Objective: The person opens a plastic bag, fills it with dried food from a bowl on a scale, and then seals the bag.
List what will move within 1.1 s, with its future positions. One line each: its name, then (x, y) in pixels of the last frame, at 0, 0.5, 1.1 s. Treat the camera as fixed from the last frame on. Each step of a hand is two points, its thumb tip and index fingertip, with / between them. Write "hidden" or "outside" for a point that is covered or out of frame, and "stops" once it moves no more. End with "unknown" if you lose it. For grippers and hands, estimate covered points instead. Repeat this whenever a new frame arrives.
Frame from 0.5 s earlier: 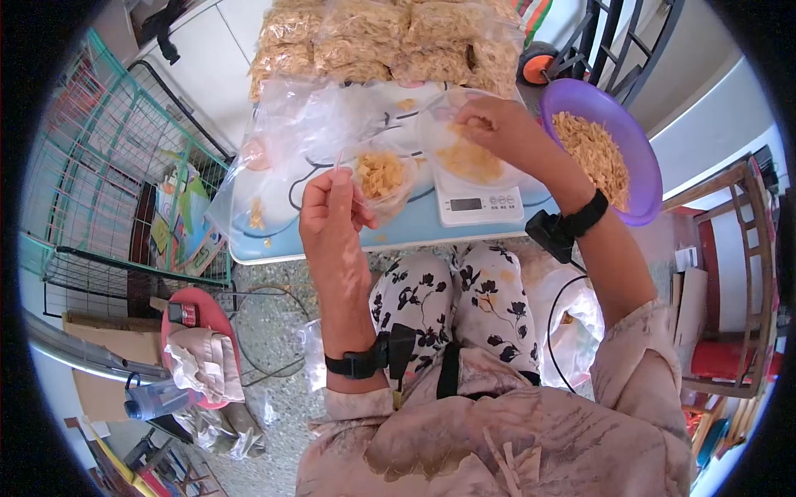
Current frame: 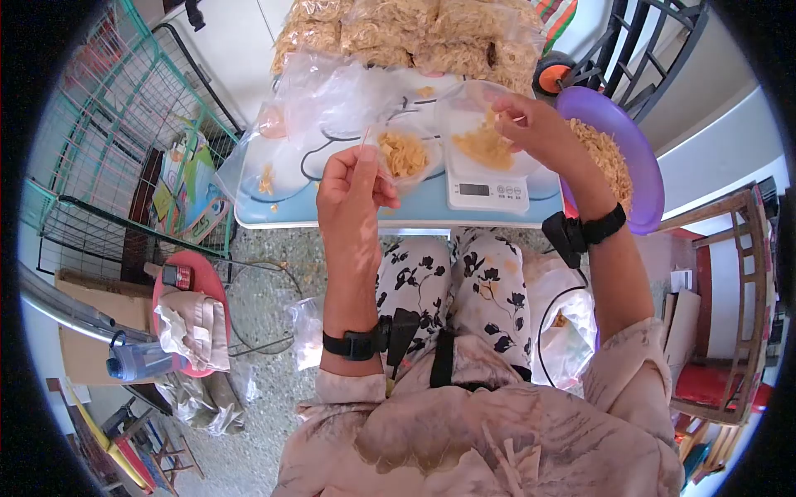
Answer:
clump of yellow dried food strips: (493, 119) (482, 137) (499, 114)
right hand: (499, 122)/(497, 115) (485, 151)/(481, 124) (507, 112)/(503, 108)

